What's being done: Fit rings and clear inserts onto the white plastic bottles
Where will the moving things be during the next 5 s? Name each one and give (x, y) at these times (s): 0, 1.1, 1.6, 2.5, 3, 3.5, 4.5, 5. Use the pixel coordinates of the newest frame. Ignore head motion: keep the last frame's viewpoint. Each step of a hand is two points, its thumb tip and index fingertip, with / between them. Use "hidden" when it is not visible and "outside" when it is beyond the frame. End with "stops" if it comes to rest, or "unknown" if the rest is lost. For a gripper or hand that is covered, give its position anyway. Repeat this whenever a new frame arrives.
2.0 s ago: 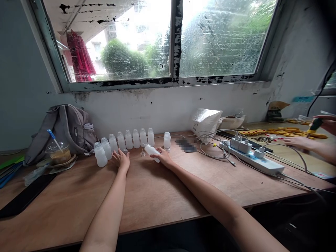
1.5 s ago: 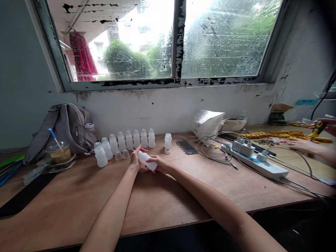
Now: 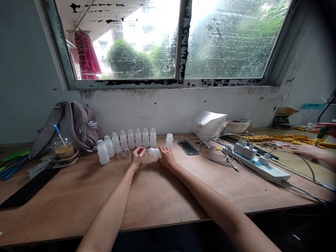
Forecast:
white plastic bottle: (155, 153) (158, 149) (159, 145) (162, 140) stops
white screw ring: (148, 152) (145, 160) (146, 160) (147, 160) (146, 154) (147, 156) (160, 148) (161, 152)
left hand: (145, 149)/(146, 149) (148, 153)/(144, 157) (147, 153)/(144, 157) (148, 155)/(145, 156) (144, 150)/(144, 151) (145, 154)/(146, 153) (137, 156)/(138, 151) (137, 157)/(138, 150)
right hand: (161, 157)/(158, 151) (157, 152)/(162, 145) (159, 155)/(158, 153) (158, 152)/(159, 152) (146, 157)/(146, 150) (149, 158)/(146, 151) (158, 150)/(160, 145) (168, 150)/(171, 147)

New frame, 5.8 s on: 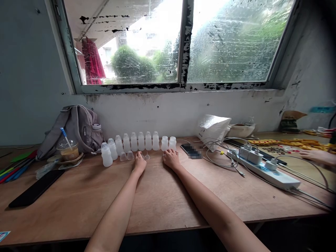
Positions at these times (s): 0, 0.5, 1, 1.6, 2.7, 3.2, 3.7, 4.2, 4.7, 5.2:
white plastic bottle: (155, 142) (155, 142) (155, 142) (157, 146) (171, 149) (173, 149) (169, 151) (165, 153) (162, 159) (161, 162)
clear dome cap: (155, 134) (155, 134) (157, 136) (159, 138) (174, 140) (176, 141) (171, 142) (163, 144) (157, 158) (152, 156)
left hand: (142, 160)/(142, 153) (143, 160)/(145, 153) (144, 161)/(147, 154) (145, 161)/(147, 152) (159, 160)/(162, 154) (151, 150)/(151, 149) (152, 157)/(154, 152) (152, 154)/(155, 144) (155, 158)/(155, 154) (162, 166)/(156, 159)
right hand: (165, 156)/(164, 154) (165, 153)/(164, 148) (156, 138)/(155, 132) (156, 139)/(157, 135) (170, 144)/(177, 138) (171, 144)/(178, 139) (166, 147)/(174, 139) (162, 155)/(165, 147) (164, 162)/(161, 155) (164, 165)/(160, 156)

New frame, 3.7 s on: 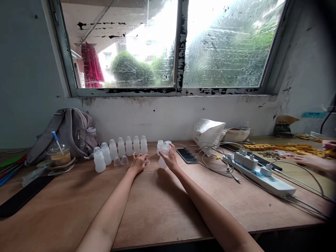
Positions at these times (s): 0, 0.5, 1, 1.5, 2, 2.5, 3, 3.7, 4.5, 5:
white plastic bottle: (164, 156) (160, 158) (157, 164) (156, 167) (156, 165) (160, 163) (160, 162) (158, 163) (156, 161) (155, 166)
clear dome cap: (165, 147) (158, 148) (152, 164) (146, 162) (140, 160) (134, 157) (130, 159) stops
white screw ring: hidden hidden hidden hidden hidden (154, 161) (154, 161) (152, 159) (150, 159) (147, 164)
left hand: (146, 162)/(149, 157) (147, 159)/(149, 149) (149, 163)/(150, 159) (156, 172)/(150, 165) (157, 171)/(150, 162) (137, 159)/(135, 151) (133, 158)/(133, 154) (150, 160)/(153, 156) (155, 157)/(152, 155) (143, 167)/(146, 161)
right hand: (161, 152)/(168, 144) (157, 160)/(160, 152) (159, 167)/(155, 160) (159, 171)/(154, 161) (160, 168)/(156, 159) (163, 166)/(162, 160) (163, 167)/(162, 160) (157, 169)/(159, 162) (159, 166)/(159, 159) (157, 171)/(157, 164)

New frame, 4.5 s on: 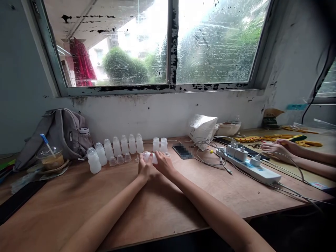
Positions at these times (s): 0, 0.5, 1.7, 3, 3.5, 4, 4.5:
white plastic bottle: (152, 158) (151, 163) (155, 160) (149, 145) stops
white screw ring: (146, 157) (143, 162) (136, 172) (142, 167) (146, 171) (147, 170) (151, 167)
clear silicone nipple: hidden hidden (136, 167) (140, 166) (143, 169) (144, 168) (146, 167)
left hand: (151, 155)/(148, 153) (140, 165)/(142, 159) (137, 165)/(135, 165) (142, 165)/(142, 164) (145, 168)/(144, 167) (145, 169)/(146, 168) (145, 170)/(146, 166)
right hand: (155, 163)/(155, 157) (154, 168)/(153, 161) (154, 158)/(154, 149) (148, 165)/(144, 158) (145, 175)/(143, 166) (146, 175)/(143, 165) (151, 171)/(148, 162)

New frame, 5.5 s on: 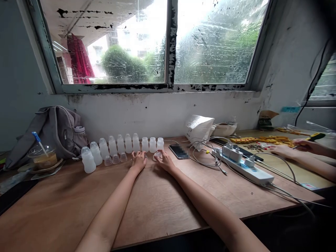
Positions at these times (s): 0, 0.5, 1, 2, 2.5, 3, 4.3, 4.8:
white plastic bottle: (136, 143) (136, 143) (136, 143) (136, 143) (136, 143) (136, 143) (151, 166) (154, 162)
clear dome cap: (135, 136) (135, 136) (135, 136) (135, 136) (135, 136) hidden (127, 174) (123, 170)
left hand: (146, 158)/(147, 154) (145, 158)/(146, 154) (149, 160)/(151, 155) (154, 163)/(154, 157) (154, 163)/(153, 156) (139, 138)/(135, 129) (127, 173)/(126, 179) unknown
right hand: (156, 156)/(157, 151) (159, 153)/(161, 150) (165, 154)/(168, 149) (166, 157)/(168, 151) (164, 155)/(166, 150) (158, 159)/(156, 154) (155, 156)/(154, 161) (155, 153)/(155, 159)

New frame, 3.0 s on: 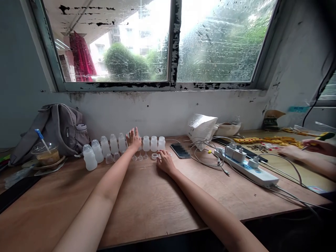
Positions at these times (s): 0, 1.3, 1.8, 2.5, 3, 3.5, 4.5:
white plastic bottle: (138, 143) (151, 164) (154, 160) (153, 165) (153, 165) (144, 167) (133, 162)
clear dome cap: hidden (128, 173) (124, 170) (119, 166) (109, 163) (109, 159) (109, 159)
white ring with clear nipple: hidden (142, 164) (146, 160) (143, 166) (143, 166) (137, 157) (140, 147)
left hand: (140, 137)/(137, 128) (128, 172)/(127, 177) unknown
right hand: (159, 158)/(157, 154) (156, 155)/(155, 160) (156, 152)/(156, 158) (155, 155)/(154, 160) (154, 156)/(154, 160) (147, 157)/(141, 163) (138, 145)/(137, 149)

